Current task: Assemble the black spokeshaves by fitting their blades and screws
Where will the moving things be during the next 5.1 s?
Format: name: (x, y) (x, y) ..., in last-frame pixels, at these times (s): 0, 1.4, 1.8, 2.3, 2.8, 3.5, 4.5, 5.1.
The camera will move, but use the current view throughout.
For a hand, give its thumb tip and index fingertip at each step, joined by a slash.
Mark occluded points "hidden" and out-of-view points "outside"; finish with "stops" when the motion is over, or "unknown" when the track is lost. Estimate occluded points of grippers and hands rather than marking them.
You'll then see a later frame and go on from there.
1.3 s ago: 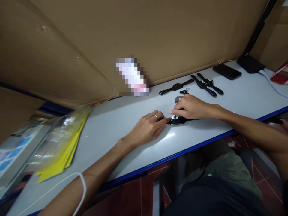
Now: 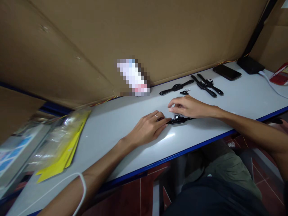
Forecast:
right hand: (169, 110)/(170, 112) (169, 111)/(172, 116) (169, 112)/(173, 117) (170, 109)/(173, 114) (170, 109)/(174, 113) (170, 109)/(172, 114) stops

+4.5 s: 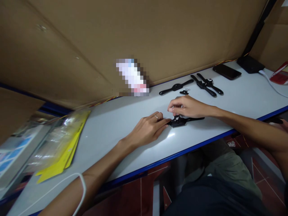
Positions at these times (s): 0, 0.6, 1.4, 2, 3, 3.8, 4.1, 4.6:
right hand: (170, 110)/(171, 115) (170, 111)/(171, 115) (170, 106)/(174, 113) (170, 114)/(174, 122) (171, 113)/(175, 120) (171, 111)/(177, 117) (171, 111)/(176, 118) (171, 113)/(176, 120)

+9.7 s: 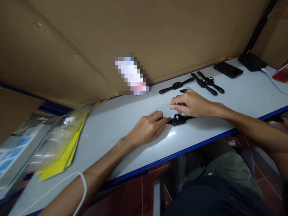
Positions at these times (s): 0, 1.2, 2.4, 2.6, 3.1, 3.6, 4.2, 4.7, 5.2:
right hand: (172, 107)/(176, 113) (172, 112)/(176, 117) (173, 108)/(175, 113) (172, 108)/(175, 113) (172, 114)/(176, 120) (172, 112)/(176, 118) (172, 113)/(176, 119) (172, 111)/(176, 116) (173, 110)/(175, 116)

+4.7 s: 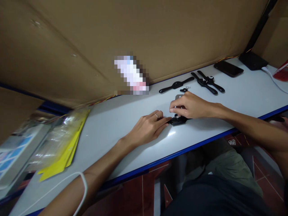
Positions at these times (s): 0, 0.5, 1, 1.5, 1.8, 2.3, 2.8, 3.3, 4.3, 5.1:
right hand: (172, 110)/(176, 116) (173, 110)/(176, 116) (174, 110)/(176, 117) (174, 110)/(176, 116) (173, 111)/(177, 117) (174, 112)/(176, 119) (173, 115)/(174, 121) (177, 113)/(174, 117) (178, 119)/(176, 119) (176, 119)/(178, 118)

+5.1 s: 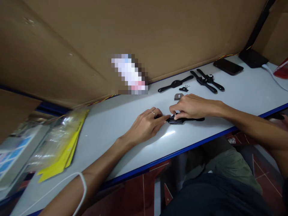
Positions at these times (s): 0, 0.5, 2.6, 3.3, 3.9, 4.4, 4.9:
black spokeshave with cap and screws: (176, 121) (176, 121) (207, 96) (210, 94) stops
right hand: (175, 118)/(177, 117) (176, 118)/(177, 117) (202, 92)/(204, 94) (194, 84)/(194, 85) (180, 98)/(179, 88) (177, 98)/(176, 87) (173, 98)/(174, 87)

